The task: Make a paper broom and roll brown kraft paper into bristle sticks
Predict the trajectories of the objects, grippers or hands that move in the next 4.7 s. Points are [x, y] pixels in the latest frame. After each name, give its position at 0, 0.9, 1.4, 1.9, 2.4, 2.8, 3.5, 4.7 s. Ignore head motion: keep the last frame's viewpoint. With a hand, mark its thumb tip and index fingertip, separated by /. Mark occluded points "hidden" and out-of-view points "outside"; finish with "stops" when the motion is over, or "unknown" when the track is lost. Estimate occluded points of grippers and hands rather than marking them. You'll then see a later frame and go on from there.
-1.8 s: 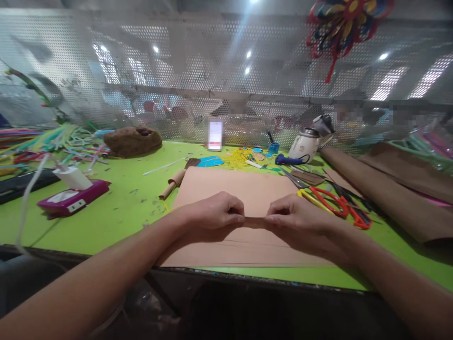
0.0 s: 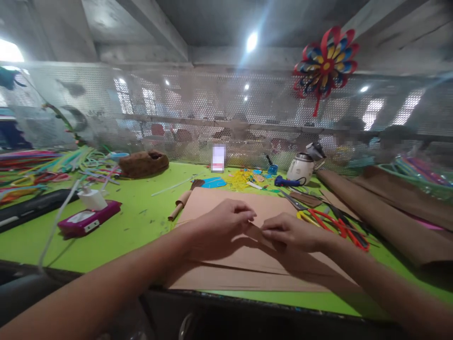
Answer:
left hand: [257, 230]/[256, 232] [256, 239]/[257, 242] [258, 238]/[257, 243] [259, 242]/[252, 246] [255, 241]/[248, 246] [248, 238]/[242, 245] [247, 239]/[243, 245] [254, 239]/[249, 244]
right hand: [263, 235]/[273, 247] [258, 242]/[261, 249] [266, 239]/[265, 247] [263, 244]/[264, 248] [267, 246]/[274, 251] [271, 245]/[274, 252] [272, 245]/[276, 251] [265, 245]/[271, 251]

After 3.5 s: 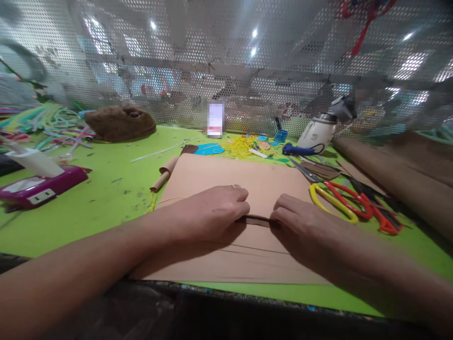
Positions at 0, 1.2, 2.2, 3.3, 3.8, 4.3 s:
folded brown kraft paper strip: [258, 220] [258, 220] [260, 220] [261, 218] [264, 213] [258, 211]
left hand: [243, 218]/[238, 225] [252, 218]/[246, 222] [240, 214]/[240, 225] [265, 216]/[258, 234] [264, 215]/[261, 226] unknown
right hand: [274, 224]/[279, 231] [265, 224]/[273, 231] [279, 223]/[275, 228] [271, 225]/[269, 228] [269, 214]/[268, 224] [267, 209]/[268, 217]

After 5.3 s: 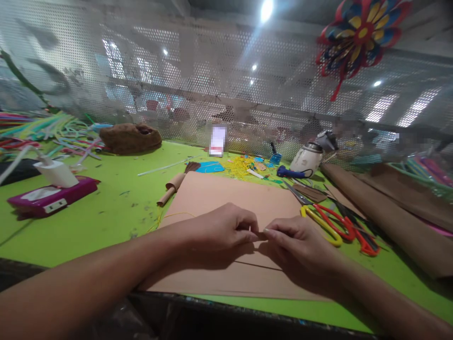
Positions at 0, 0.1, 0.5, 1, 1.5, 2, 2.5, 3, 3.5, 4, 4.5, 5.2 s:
folded brown kraft paper strip: [260, 236] [260, 237] [259, 234] [262, 231] [262, 229] [260, 227] [257, 228] [257, 227] [260, 225] [270, 230] [269, 241] [257, 240]
left hand: [254, 240]/[253, 247] [252, 242]/[252, 248] [252, 238]/[246, 246] [259, 232]/[249, 246] [260, 230]/[257, 250] [253, 232]/[251, 244] [255, 226]/[258, 249] [258, 226]/[258, 246] [262, 226]/[256, 244] [265, 230]/[269, 243] [256, 210]/[259, 218] [253, 237]/[254, 240]
right hand: [266, 235]/[281, 256] [266, 235]/[282, 256] [266, 230]/[282, 251] [274, 223]/[285, 252] [274, 218]/[279, 240] [276, 213]/[272, 221] [273, 222]/[272, 227] [273, 222]/[273, 227] [274, 220]/[273, 226] [278, 235]/[266, 223] [270, 235]/[270, 243] [259, 240]/[260, 245]

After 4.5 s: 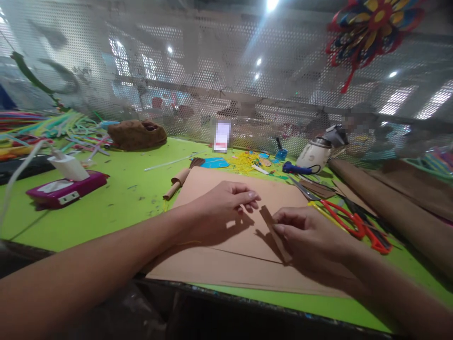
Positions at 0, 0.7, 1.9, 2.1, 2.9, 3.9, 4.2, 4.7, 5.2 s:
folded brown kraft paper strip: [275, 233] [262, 232] [267, 234] [268, 235] [268, 237] [267, 234] [271, 229] [275, 232] [274, 225]
left hand: [261, 202]/[264, 210] [258, 230]/[259, 233] [254, 231]/[252, 239] [254, 233]/[251, 241] [253, 239]/[245, 245] [262, 231]/[258, 236] [260, 233]/[260, 239] [262, 237]/[263, 243] [254, 230]/[251, 232]
right hand: [275, 227]/[275, 236] [264, 233]/[265, 238] [281, 240]/[283, 245] [283, 241]/[287, 247] [288, 259]/[288, 264] [273, 240]/[273, 243] [275, 238]/[276, 241] [280, 240]/[284, 250] [293, 225]/[295, 235]

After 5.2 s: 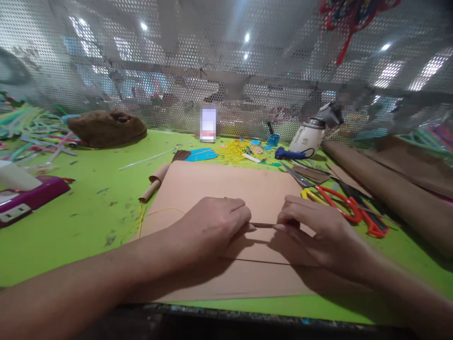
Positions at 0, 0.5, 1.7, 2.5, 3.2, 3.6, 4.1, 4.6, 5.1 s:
folded brown kraft paper strip: [263, 226] [261, 208] [265, 202] [264, 206] [264, 221] [250, 235] [250, 236] [252, 242] [250, 243]
left hand: [242, 232]/[239, 236] [232, 213]/[234, 220] [224, 220]/[240, 216] [237, 219]/[238, 222] [263, 232]/[261, 249] [263, 221]/[262, 239] [262, 226]/[272, 235] [264, 230]/[276, 237] [266, 233]/[271, 239]
right hand: [285, 224]/[287, 235] [291, 212]/[288, 219] [296, 208]/[294, 200] [293, 207]/[293, 209] [275, 207]/[280, 218] [268, 212]/[265, 219] [272, 214]/[268, 213] [270, 217]/[269, 216] [268, 219]/[266, 215]

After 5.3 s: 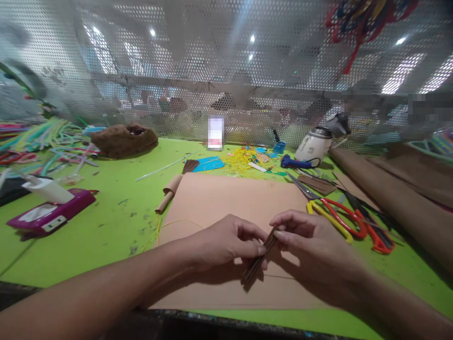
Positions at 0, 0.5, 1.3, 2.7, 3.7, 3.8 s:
folded brown kraft paper strip: [260, 258] [261, 257] [269, 245] [258, 245] [258, 253] [259, 256]
left hand: [273, 251]/[279, 254] [272, 255]/[272, 252] [275, 254]/[269, 249] [268, 238]/[268, 249] [270, 247]/[264, 252] [270, 245]/[263, 247]
right hand: [276, 237]/[274, 230] [276, 239]/[273, 229] [273, 229]/[278, 235] [274, 221]/[277, 235] [262, 217]/[272, 228] [258, 217]/[268, 226]

